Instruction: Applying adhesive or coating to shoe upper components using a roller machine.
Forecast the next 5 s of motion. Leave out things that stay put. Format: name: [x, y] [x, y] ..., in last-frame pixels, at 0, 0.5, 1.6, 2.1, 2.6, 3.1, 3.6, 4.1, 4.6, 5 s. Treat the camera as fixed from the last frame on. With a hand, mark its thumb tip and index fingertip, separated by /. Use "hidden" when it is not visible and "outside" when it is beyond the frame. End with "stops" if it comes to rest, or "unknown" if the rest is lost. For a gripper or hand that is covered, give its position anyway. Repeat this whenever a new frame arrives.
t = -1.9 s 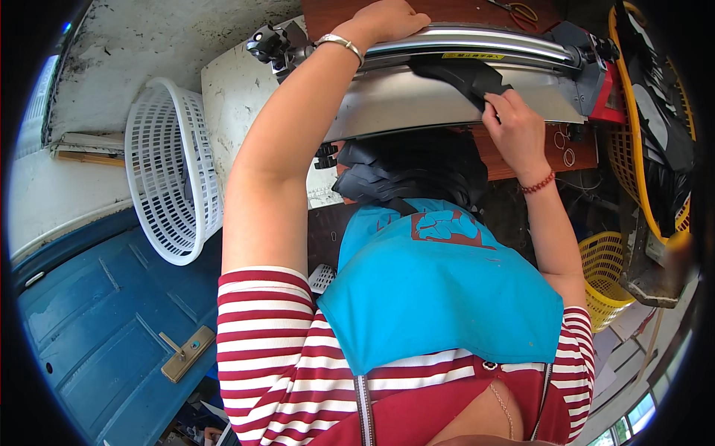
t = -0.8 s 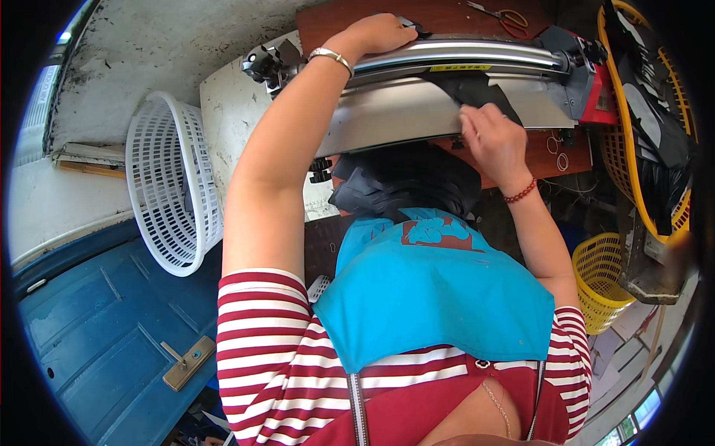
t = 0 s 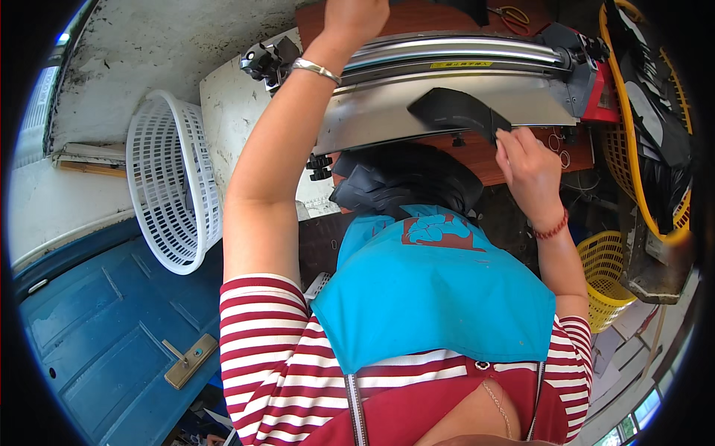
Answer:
black curved shoe upper piece: [458, 109] [498, 89] hidden hidden hidden hidden hidden hidden hidden hidden
black curved shoe upper piece: hidden hidden hidden hidden [413, 155] [470, 84] [500, 76] hidden hidden hidden
black curved shoe upper piece: hidden hidden hidden hidden hidden hidden hidden [460, 86] [470, 22] hidden
bunch of black and grey shoe pieces: [414, 20] [410, 23] [416, 14] [386, 11] [413, 16] [415, 18] [418, 11] outside [411, 16] [380, 10]
left hand: outside [413, 5]/[403, 10] outside/[401, 0] outside [385, 18]/[394, 13] [420, 32]/[408, 35] outside [401, 14]/[402, 15] outside outside
right hand: [495, 144]/[495, 134] [431, 171]/[436, 165] [429, 170]/[432, 156] [420, 180]/[421, 169] [437, 173]/[436, 167] [474, 117]/[474, 111] [433, 175]/[432, 167] [481, 118]/[480, 105] [422, 184]/[422, 175] [432, 178]/[432, 173]

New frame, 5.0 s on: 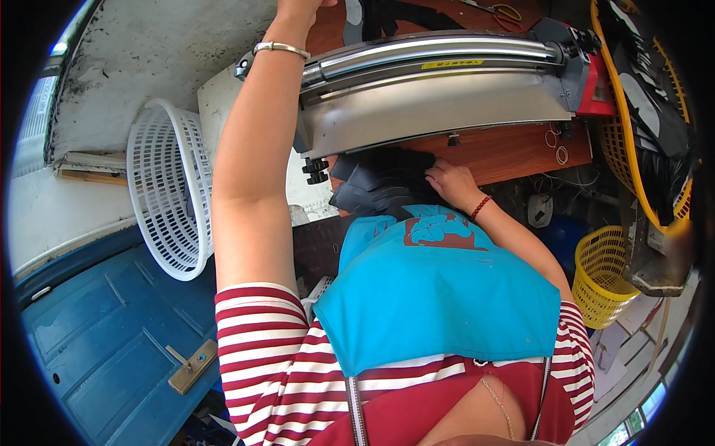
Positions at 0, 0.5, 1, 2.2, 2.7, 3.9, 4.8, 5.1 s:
black curved shoe upper piece: hidden [437, 101] [492, 79] hidden hidden hidden hidden hidden
black shoe upper piece with grey patch: hidden hidden hidden hidden [398, 9] [411, 12] outside outside
bunch of black and grey shoe pieces: [369, 16] [400, 14] [405, 16] [381, 16] [251, 1] [189, 184] stops
left hand: outside [393, 38]/[390, 40] [385, 1]/[377, 3] outside/[357, 4] [142, 9]/[143, 16] [187, 204]/[183, 194] [177, 154]/[179, 142] [188, 28]/[247, 4]
right hand: [428, 179]/[428, 174] [474, 137]/[474, 129] [411, 184]/[410, 175] [414, 196]/[414, 177] [418, 188]/[416, 182] [434, 30]/[438, 20] outside outside

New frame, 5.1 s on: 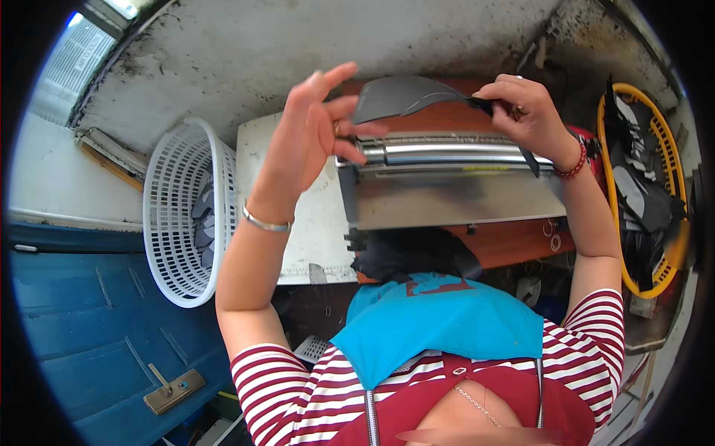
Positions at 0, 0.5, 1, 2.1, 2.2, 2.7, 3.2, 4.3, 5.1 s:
black shoe upper piece with grey patch: [436, 96] [441, 135] [406, 77] hidden hidden hidden hidden hidden hidden
black curved shoe upper piece: hidden hidden [411, 236] [493, 183] [496, 187] [502, 129] hidden hidden hidden
left hand: [314, 77]/[360, 77] [375, 12]/[394, 1] [437, 102]/[437, 99] [449, 131]/[431, 135] [437, 124]/[428, 122] [408, 64]/[415, 46] [448, 130]/[435, 129] [440, 129]/[427, 130] [440, 129]/[425, 132]
right hand: [495, 106]/[483, 98] [437, 256]/[436, 241] [439, 260]/[438, 249] [471, 209]/[469, 199] [452, 239]/[449, 227] [451, 263]/[449, 253] [468, 218]/[466, 209] [448, 242]/[446, 232] [493, 204]/[491, 197]

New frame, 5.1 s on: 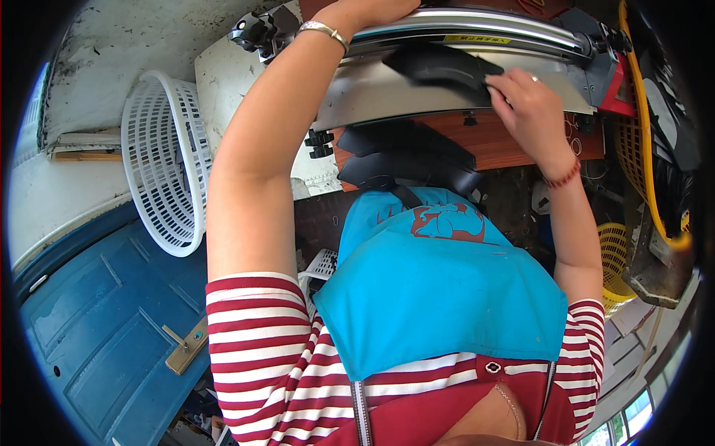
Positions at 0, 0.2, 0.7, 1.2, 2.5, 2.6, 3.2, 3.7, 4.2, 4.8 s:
black curved shoe upper piece: [447, 67] [509, 73] hidden hidden hidden hidden hidden hidden hidden hidden
black curved shoe upper piece: hidden hidden hidden hidden [401, 163] [406, 163] [443, 166] [459, 74] outside hidden
black curved shoe upper piece: hidden hidden hidden hidden hidden hidden hidden hidden [458, 112] [455, 70]
left hand: [411, 2]/[396, 10] [411, 5]/[396, 7] outside outside outside outside outside [420, 4]/[407, 12] outside outside
right hand: [495, 90]/[491, 80] [448, 115]/[444, 107] [419, 178]/[408, 161] [420, 170]/[412, 153] [436, 177]/[427, 159] [440, 179]/[430, 165] [504, 191]/[496, 171] [495, 121]/[490, 101] [507, 146]/[501, 126] [491, 104]/[486, 86]

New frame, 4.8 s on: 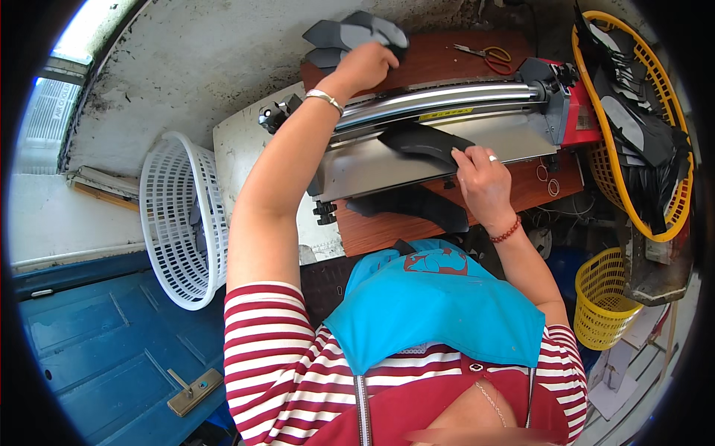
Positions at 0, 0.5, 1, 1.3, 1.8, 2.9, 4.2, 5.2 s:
black curved shoe upper piece: [430, 142] [478, 122] hidden hidden hidden hidden hidden hidden
black curved shoe upper piece: [411, 202] [406, 196] [428, 188] [449, 127] [449, 63] hidden hidden hidden
bunch of black and grey shoe pieces: [357, 37] [391, 68] [369, 56] [379, 68] [393, 68] [153, 183] hidden hidden
black shoe upper piece with white patch: hidden hidden hidden hidden hidden hidden [468, 261] [512, 280]
left hand: [380, 63]/[394, 64] [381, 50]/[380, 50] [346, 11]/outside [397, 85]/[390, 90] [379, 47]/[372, 42] [163, 181]/[147, 169] [278, 276]/[275, 277] [425, 287]/[428, 278]
right hand: [462, 165]/[456, 151] [414, 218]/[410, 204] [476, 211]/[470, 199] [468, 153]/[465, 142] [460, 180]/[454, 176] [452, 253]/[450, 248] [462, 274]/[470, 274] [499, 294]/[499, 295]

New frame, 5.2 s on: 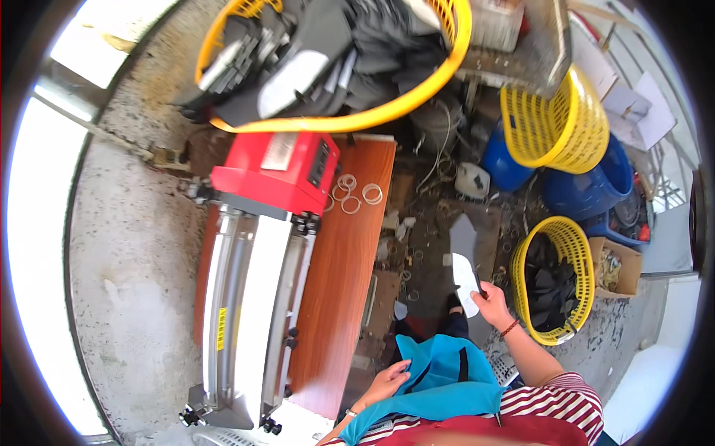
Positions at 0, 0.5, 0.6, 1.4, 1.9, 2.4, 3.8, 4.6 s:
black shoe upper piece with white patch: [465, 271] [350, 222] [337, 94] [309, 85] hidden hidden hidden hidden
thick stack of black shoe upper pieces: [304, 72] [304, 72] [304, 72] [318, 73] [306, 62] [324, 49] [321, 61] [214, 111]
left hand: [408, 375]/[408, 362] [379, 360]/[381, 340] [377, 351]/[380, 332] [372, 297]/[366, 283] [369, 282]/[365, 268] [369, 249]/[366, 233] [334, 66]/[354, 65] [224, 121]/[247, 87]
right hand: [471, 295]/[473, 293] [426, 177]/[402, 159] [382, 79]/[364, 59] [331, 81]/[301, 60] [317, 58]/[285, 44] [336, 40]/[306, 47] [339, 58]/[319, 57] [260, 43]/[166, 46]

